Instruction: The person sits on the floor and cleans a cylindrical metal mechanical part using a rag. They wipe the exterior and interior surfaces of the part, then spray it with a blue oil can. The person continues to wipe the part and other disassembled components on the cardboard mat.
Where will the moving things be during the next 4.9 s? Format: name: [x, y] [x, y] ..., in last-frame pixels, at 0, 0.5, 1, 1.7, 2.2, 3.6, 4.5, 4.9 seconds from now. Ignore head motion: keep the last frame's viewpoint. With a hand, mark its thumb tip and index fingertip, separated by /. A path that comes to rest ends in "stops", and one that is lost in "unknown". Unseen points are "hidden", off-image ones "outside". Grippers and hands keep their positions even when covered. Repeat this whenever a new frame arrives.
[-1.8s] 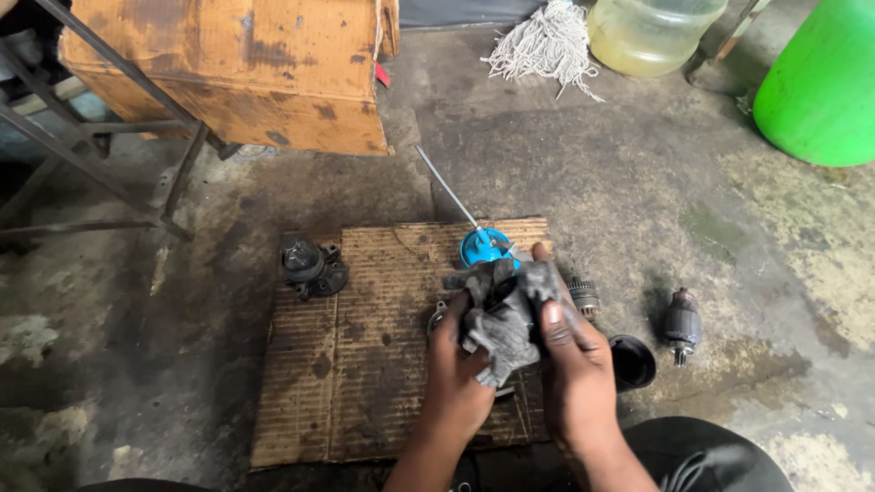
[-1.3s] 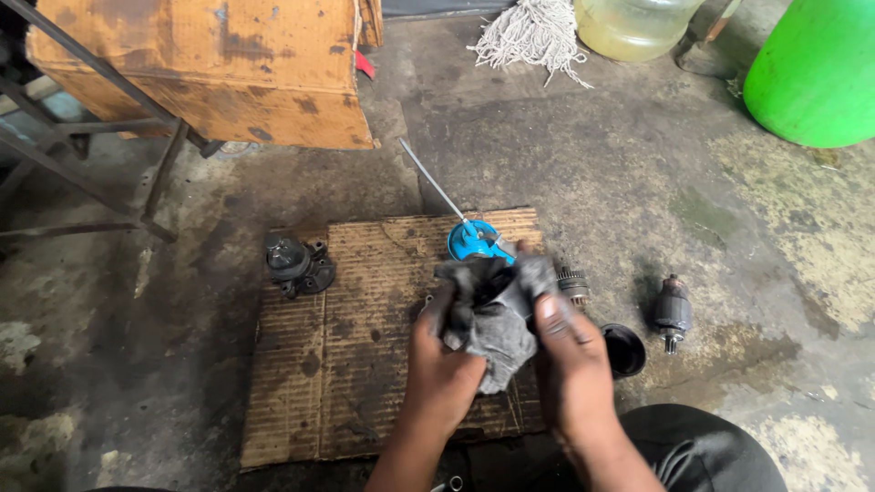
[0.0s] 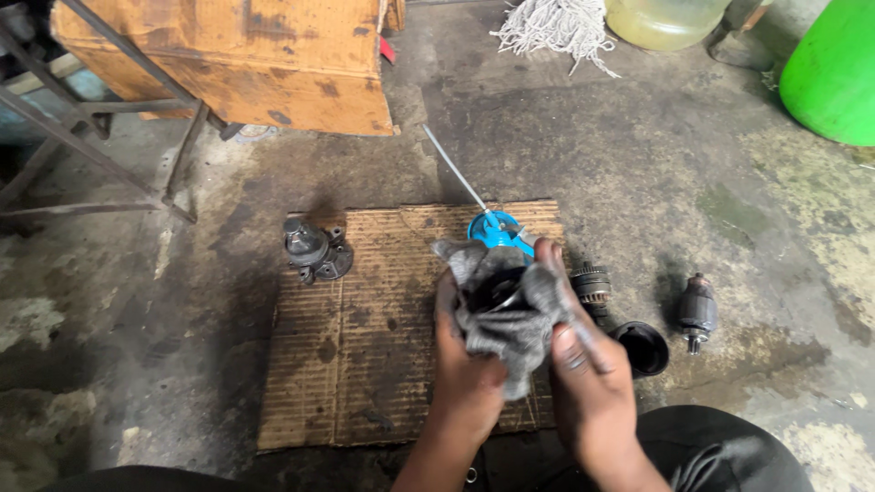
grey cleaning rag: [503, 325] [539, 341] [543, 304] [554, 308] [536, 313] [547, 275] stops
cylindrical metal motor housing: [502, 292] [558, 304] [588, 307] [593, 323] [591, 322] [589, 321] [583, 311] [591, 312]
left hand: [492, 372]/[477, 269] [548, 347]/[530, 288] [540, 352]/[541, 303] [617, 371]/[579, 265] [556, 338]/[537, 269] [600, 371]/[577, 268] [587, 367]/[571, 272] [600, 374]/[581, 277]
right hand: [563, 325]/[541, 268] [620, 289]/[573, 254] [631, 289]/[582, 278] [622, 299]/[587, 289] [623, 300]/[584, 292] [690, 318]/[661, 312] [579, 346]/[551, 340] [594, 341]/[565, 351]

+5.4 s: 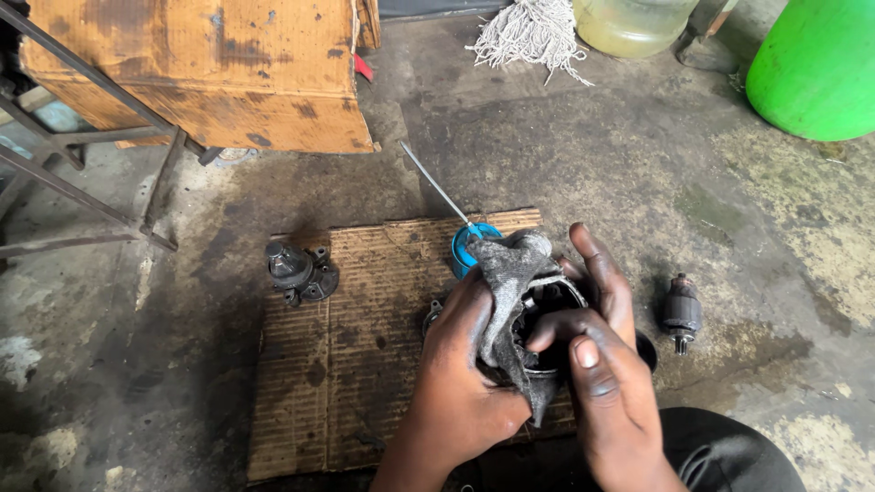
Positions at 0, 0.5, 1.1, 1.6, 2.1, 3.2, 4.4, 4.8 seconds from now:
grey cleaning rag: [509, 287] [504, 285] [522, 289] [490, 285] [391, 268] [354, 287] [371, 289] [371, 294]
cylindrical metal motor housing: [547, 324] [550, 316] [560, 319] [597, 305] [712, 276] [684, 246] [664, 227] [674, 215]
left hand: [552, 367]/[527, 262] [530, 362]/[525, 262] [517, 375]/[525, 278] [464, 316]/[473, 266] [353, 292]/[342, 261] [334, 299]/[322, 262] [357, 302]/[351, 270] [349, 306]/[339, 277]
right hand: [588, 346]/[538, 343] [566, 367]/[523, 345] [610, 280]/[541, 280] [639, 286]/[581, 272] [767, 247]/[701, 238] [681, 218]/[710, 208] [647, 226]/[655, 221] [647, 223]/[671, 217]

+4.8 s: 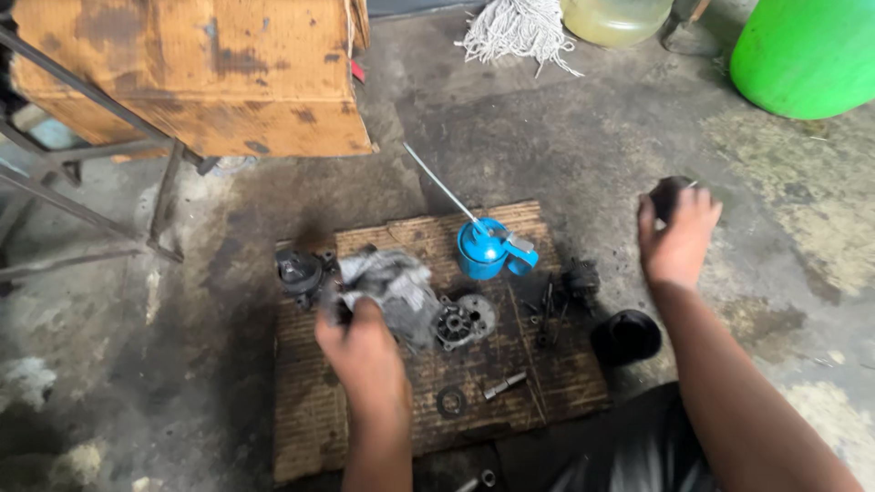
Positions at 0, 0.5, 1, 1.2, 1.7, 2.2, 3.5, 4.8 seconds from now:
grey cleaning rag: [390, 290] [371, 299] [376, 303] [386, 302] [460, 289] [445, 299] [423, 260] [429, 295]
cylindrical metal motor housing: [670, 200] [656, 238] [644, 225] [660, 219] [571, 253] [492, 301] [443, 297] [459, 325]
left hand: [369, 302]/[358, 274] [347, 309]/[340, 275] [350, 302]/[349, 292] [364, 308]/[359, 286] [447, 286]/[449, 263] [446, 297]/[468, 265] [409, 306]/[416, 266] [420, 309]/[427, 278]
right hand: [644, 209]/[666, 202] [638, 231]/[644, 223] [628, 229]/[636, 220] [652, 197]/[651, 214] [614, 228]/[576, 205] [563, 293]/[631, 205] [508, 331]/[506, 317] [495, 331]/[500, 329]

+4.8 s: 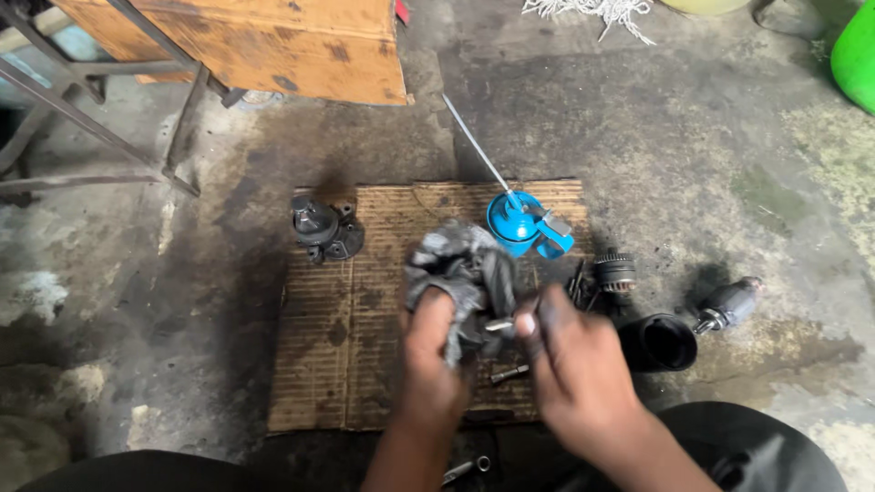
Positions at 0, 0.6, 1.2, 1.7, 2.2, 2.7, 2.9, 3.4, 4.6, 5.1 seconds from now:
grey cleaning rag: [458, 273] [482, 271] [527, 287] [490, 296] [483, 274] [475, 279] [515, 289] [558, 282] [512, 255] [510, 255]
cylindrical metal motor housing: [487, 312] [496, 320] [469, 305] [509, 325] [503, 322] [493, 315] [515, 327] [520, 324] [498, 315] [507, 315]
left hand: [446, 287]/[457, 254] [457, 299]/[466, 241] [413, 287]/[452, 253] [467, 301]/[490, 271] [467, 285]/[477, 249] [443, 279]/[461, 265] [478, 294]/[485, 269] [456, 289]/[508, 271] [437, 273]/[470, 285] [451, 276]/[491, 249]
right hand: [526, 322]/[531, 321] [534, 351]/[549, 342] [636, 319]/[609, 327] [541, 308]/[548, 314] [554, 324]/[547, 337] [528, 325]/[529, 335] [595, 279]/[580, 280] [686, 226]/[597, 259] [543, 317]/[543, 283] [563, 312]/[538, 288]

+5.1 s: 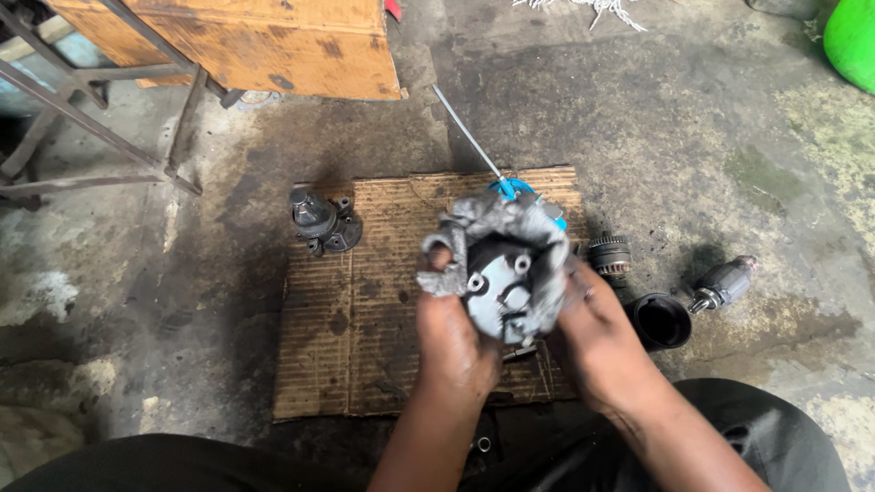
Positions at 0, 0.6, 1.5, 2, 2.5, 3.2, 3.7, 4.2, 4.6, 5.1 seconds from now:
grey cleaning rag: [503, 230] [492, 245] [509, 247] [519, 247] [489, 233] [450, 242] [459, 238] [468, 234] [476, 237] [473, 245]
cylindrical metal motor housing: [502, 290] [509, 305] [514, 307] [514, 308] [493, 296] [489, 290] [473, 290] [478, 291] [470, 295] [472, 301]
left hand: [442, 251]/[483, 224] [437, 259]/[476, 231] [446, 262]/[481, 237] [434, 259]/[478, 232] [425, 251]/[459, 222] [446, 243]/[445, 230] [431, 239]/[436, 229] [440, 238]/[441, 224] [417, 239]/[447, 218] [436, 240]/[441, 228]
right hand: [559, 285]/[534, 263] [553, 287]/[530, 276] [567, 279]/[532, 268] [606, 241]/[550, 254] [612, 246]/[598, 259] [522, 331]/[522, 303] [529, 327]/[517, 297] [540, 323]/[534, 302] [542, 314]/[540, 302] [535, 330]/[526, 311]

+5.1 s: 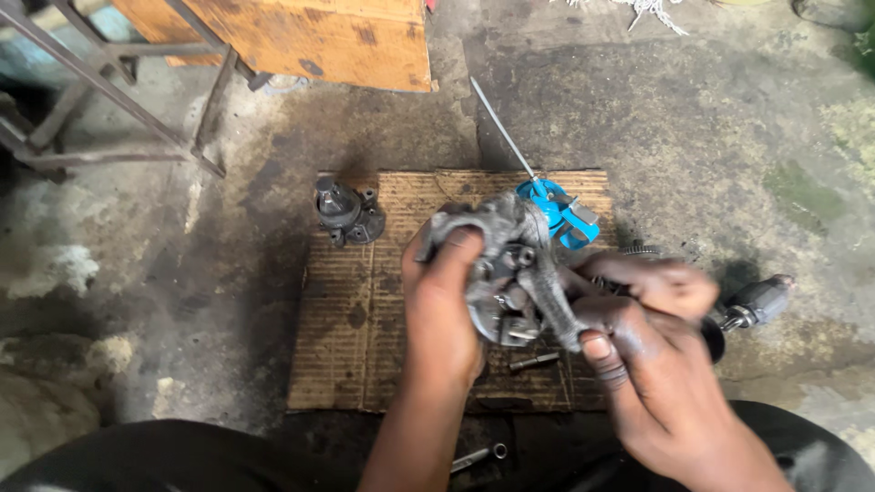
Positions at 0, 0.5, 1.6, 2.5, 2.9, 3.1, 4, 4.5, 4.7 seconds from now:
grey cleaning rag: [513, 239] [529, 236] [464, 211] [469, 251] [459, 243] [442, 243] [502, 257] [477, 234] [480, 232]
cylindrical metal motor housing: [506, 298] [502, 288] [464, 266] [499, 294] [483, 287] [457, 273] [475, 275] stops
left hand: [470, 232]/[476, 219] [457, 230]/[461, 208] [385, 234]/[407, 203] [435, 249]/[438, 232] [410, 246]/[423, 226] [401, 242]/[418, 223] [393, 228]/[449, 209] [404, 236]/[460, 209] [401, 236]/[456, 208]
right hand: [579, 333]/[570, 313] [608, 294]/[597, 271] [584, 340]/[578, 333] [541, 353]/[543, 317] [538, 364]/[537, 317] [523, 393]/[527, 323] [558, 304]/[598, 305] [528, 324]/[563, 293] [531, 313]/[555, 295]

